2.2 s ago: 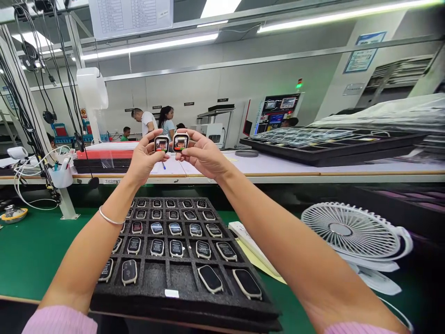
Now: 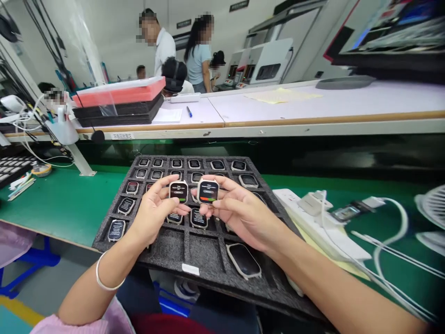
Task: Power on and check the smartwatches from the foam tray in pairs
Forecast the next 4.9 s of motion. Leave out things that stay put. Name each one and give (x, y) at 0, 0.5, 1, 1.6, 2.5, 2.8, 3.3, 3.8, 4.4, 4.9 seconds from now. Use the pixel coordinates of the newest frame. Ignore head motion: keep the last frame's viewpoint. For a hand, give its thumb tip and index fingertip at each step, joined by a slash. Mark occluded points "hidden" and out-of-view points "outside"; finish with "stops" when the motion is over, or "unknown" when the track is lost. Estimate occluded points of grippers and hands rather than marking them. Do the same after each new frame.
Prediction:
silver square smartwatch: (179, 192) (169, 189) (154, 185) (176, 207) (178, 211) (177, 211) (175, 214) (174, 212) (174, 207) (175, 207)
silver square smartwatch: (208, 191) (231, 182) (268, 168) (200, 204) (201, 209) (201, 209) (202, 212) (200, 210) stops

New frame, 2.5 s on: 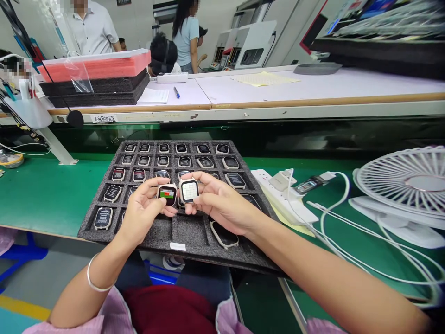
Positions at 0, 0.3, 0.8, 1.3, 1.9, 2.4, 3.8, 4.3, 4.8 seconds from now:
left hand: (170, 198)/(167, 182) (171, 197)/(167, 183) (171, 194)/(166, 187) (172, 197)/(165, 183) (172, 199)/(164, 179) (172, 201)/(164, 177) (162, 185)/(160, 184) stops
right hand: (192, 203)/(183, 180) (193, 203)/(182, 181) (187, 185)/(181, 185) (186, 191)/(181, 181) (186, 197)/(182, 178) (187, 202)/(182, 179) (186, 185)/(186, 186) (186, 206)/(185, 181) (184, 194)/(187, 184)

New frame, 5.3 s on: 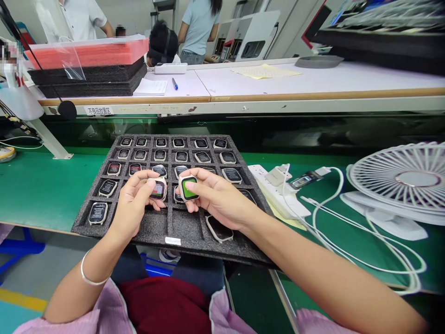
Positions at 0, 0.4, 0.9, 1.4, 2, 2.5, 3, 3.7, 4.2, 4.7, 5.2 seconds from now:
silver square smartwatch: (158, 188) (158, 188) (154, 187) (153, 217) (156, 194) stops
silver square smartwatch: (189, 187) (186, 186) (185, 185) (192, 216) (188, 203) (184, 192) stops
silver square smartwatch: (219, 228) (219, 228) (219, 228) (219, 228) (223, 230) (261, 307) (189, 266) (174, 165) (155, 151) (163, 147) (164, 150)
silver square smartwatch: hidden hidden hidden (267, 232) (263, 235) (262, 238) (261, 229) (217, 169) (179, 150) (189, 142) (186, 148)
left hand: (156, 180)/(156, 177) (154, 179)/(156, 175) (169, 193)/(156, 178) (154, 228)/(155, 208) (228, 233)/(206, 221) (255, 312)/(255, 302) (186, 273)/(190, 267) (186, 159)/(179, 160) (166, 157)/(163, 143) (173, 153)/(167, 138) (175, 158)/(168, 140)
right hand: (182, 183)/(181, 178) (181, 195)/(181, 175) (189, 190)/(180, 175) (190, 227)/(183, 207) (258, 217)/(277, 231) (254, 239)/(252, 226) (249, 228)/(249, 220) (217, 158)/(213, 162) (183, 152)/(173, 145) (192, 144)/(182, 136) (192, 152)/(181, 140)

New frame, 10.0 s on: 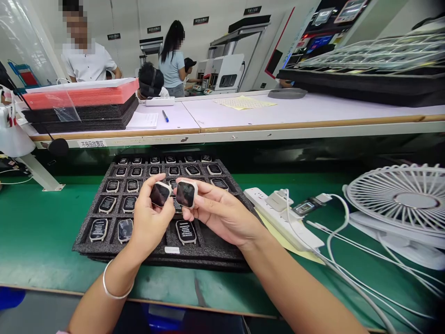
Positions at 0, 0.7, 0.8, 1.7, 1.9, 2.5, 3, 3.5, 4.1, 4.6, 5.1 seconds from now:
silver square smartwatch: (161, 194) (162, 195) (162, 194) (163, 194) (163, 194) (163, 195) (163, 195) (161, 192) (170, 190) (171, 193) (170, 195)
left hand: (173, 197)/(165, 177) (174, 199)/(167, 177) (174, 199)/(167, 177) (174, 198)/(169, 178) (174, 198)/(168, 176) (175, 197)/(169, 178) (176, 198)/(168, 178) (176, 194)/(164, 174) (169, 189)/(167, 177) (170, 195)/(168, 181) (175, 195)/(169, 182)

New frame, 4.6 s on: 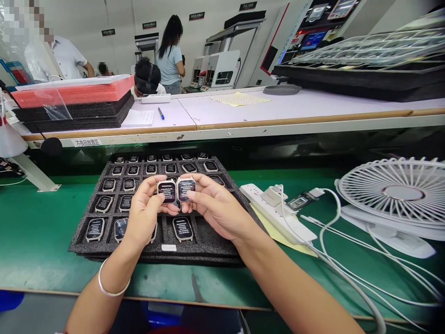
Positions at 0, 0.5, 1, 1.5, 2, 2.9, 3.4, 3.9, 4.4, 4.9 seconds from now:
silver square smartwatch: (167, 191) (166, 193) (169, 193) (169, 196) (168, 194) hidden hidden (52, 269) (149, 165) (151, 157)
silver square smartwatch: (186, 190) (187, 191) (189, 191) (191, 193) (189, 193) (185, 187) (223, 196) (331, 222) (180, 150) (180, 153)
right hand: (184, 192)/(180, 179) (183, 198)/(180, 182) (181, 197)/(182, 181) (184, 191)/(183, 183) (184, 196)/(181, 182) (185, 203)/(180, 170) unknown

